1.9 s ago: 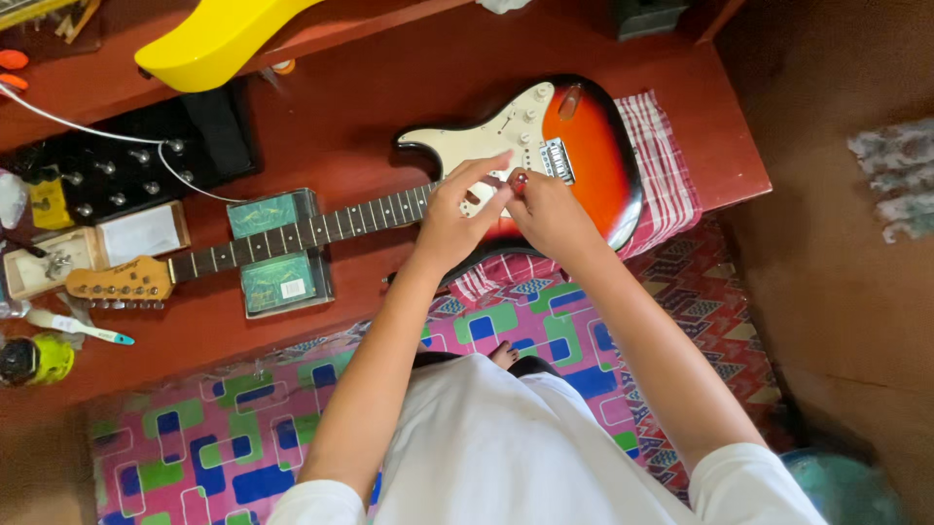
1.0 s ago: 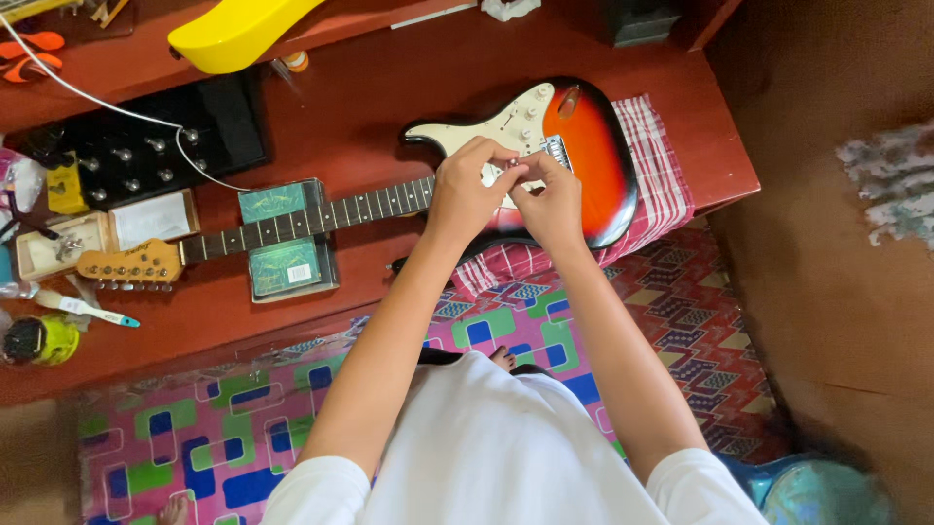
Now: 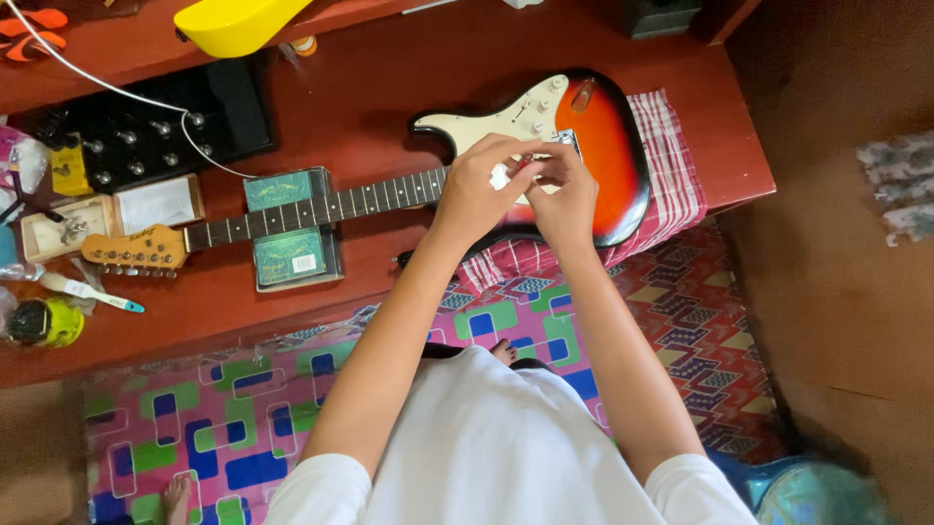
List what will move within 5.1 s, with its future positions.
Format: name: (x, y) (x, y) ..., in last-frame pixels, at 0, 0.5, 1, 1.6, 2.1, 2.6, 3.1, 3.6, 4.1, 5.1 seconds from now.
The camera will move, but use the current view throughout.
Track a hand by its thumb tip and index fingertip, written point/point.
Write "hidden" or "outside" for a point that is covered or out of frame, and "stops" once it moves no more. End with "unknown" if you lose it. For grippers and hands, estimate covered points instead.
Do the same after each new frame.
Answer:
left hand: (540, 165)/(543, 146) (531, 162)/(538, 151) (533, 167)/(532, 150) (529, 156)/(534, 134) (534, 158)/(524, 144) (539, 155)/(540, 138) (532, 154)/(530, 137) (534, 149)/(518, 143) (533, 154)/(530, 134) (533, 148)/(512, 141)
right hand: (523, 174)/(530, 151) (523, 179)/(531, 165) (517, 178)/(520, 161) (524, 170)/(528, 152) (513, 174)/(519, 153) (525, 168)/(530, 135) (525, 168)/(528, 149) (512, 167)/(512, 146) (522, 168)/(522, 135) (507, 162)/(510, 148)

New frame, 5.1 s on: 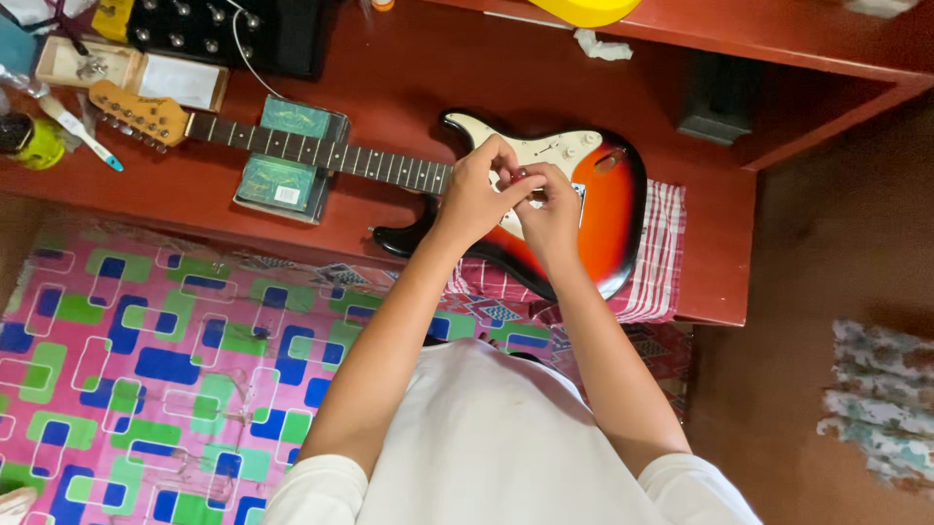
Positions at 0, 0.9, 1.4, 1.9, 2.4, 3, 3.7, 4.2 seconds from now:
red-handled screwdriver: (520, 175) (520, 176) (558, 171) (540, 261) (413, 223) (219, 199) (12, 174) hidden
left hand: (535, 184)/(519, 169) (513, 194)/(513, 171) (501, 231)/(502, 228) (480, 228)/(479, 223) (386, 221)/(392, 218) (175, 176)/(193, 176) outside outside
right hand: (510, 186)/(517, 175) (522, 186)/(515, 166) (567, 164)/(578, 137) (549, 224)/(544, 207) (383, 220)/(388, 214) (203, 196)/(206, 192) outside/(2, 181) outside

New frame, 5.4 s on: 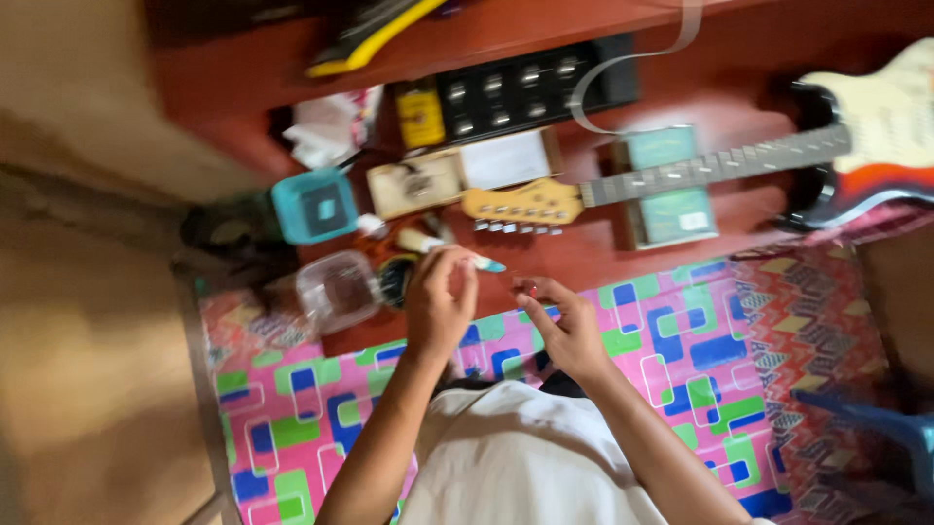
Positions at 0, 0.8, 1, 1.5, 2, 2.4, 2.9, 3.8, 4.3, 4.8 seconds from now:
red-handled screwdriver: (524, 289) outside outside outside outside outside outside outside outside outside
left hand: (468, 263)/(475, 258) (933, 216)/(933, 207) (897, 177)/(902, 169) (894, 172)/(901, 168) (889, 172)/(891, 167) (883, 177)/(885, 172) (908, 173)/(914, 165) (915, 165)/(912, 158) (913, 169)/(919, 167) (904, 171)/(909, 165)
right hand: (517, 296)/(515, 296) outside outside outside outside outside outside outside outside outside

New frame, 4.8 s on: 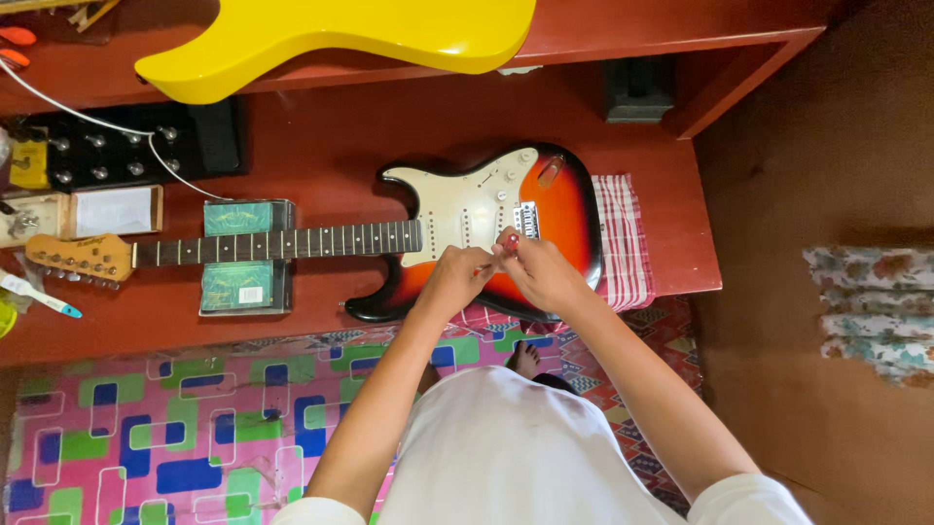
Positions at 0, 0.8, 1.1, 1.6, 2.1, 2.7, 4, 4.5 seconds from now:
left hand: (493, 272)/(500, 266) (508, 263)/(517, 256) (514, 261)/(517, 250) (504, 252)/(503, 242) (523, 252)/(509, 241) (516, 245)/(524, 235) (518, 243)/(525, 228) (511, 252)/(519, 238)
right hand: (501, 248)/(499, 254) (501, 274)/(512, 241) (505, 267)/(509, 251) (498, 263)/(499, 242) (500, 259)/(503, 236) (505, 253)/(515, 238) (504, 250)/(510, 247) (508, 255)/(516, 240)

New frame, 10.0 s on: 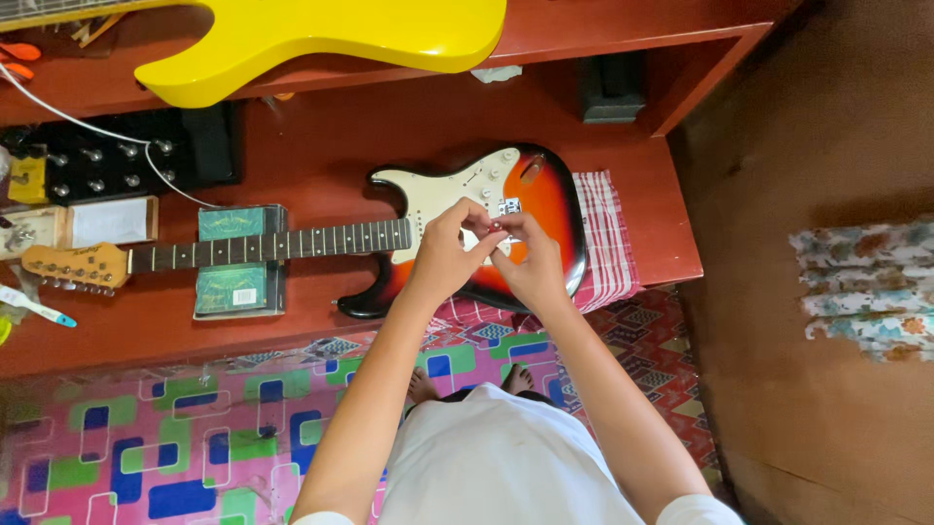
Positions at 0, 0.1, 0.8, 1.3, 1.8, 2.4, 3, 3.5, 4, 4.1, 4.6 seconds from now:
left hand: (501, 238)/(493, 224) (500, 235)/(492, 211) (501, 228)/(496, 214) (505, 234)/(508, 217) (509, 233)/(502, 222) (511, 230)/(510, 209) (508, 231)/(500, 221) (504, 229)/(493, 216) (502, 230)/(506, 217) (498, 232)/(499, 220) (505, 231)/(487, 224)

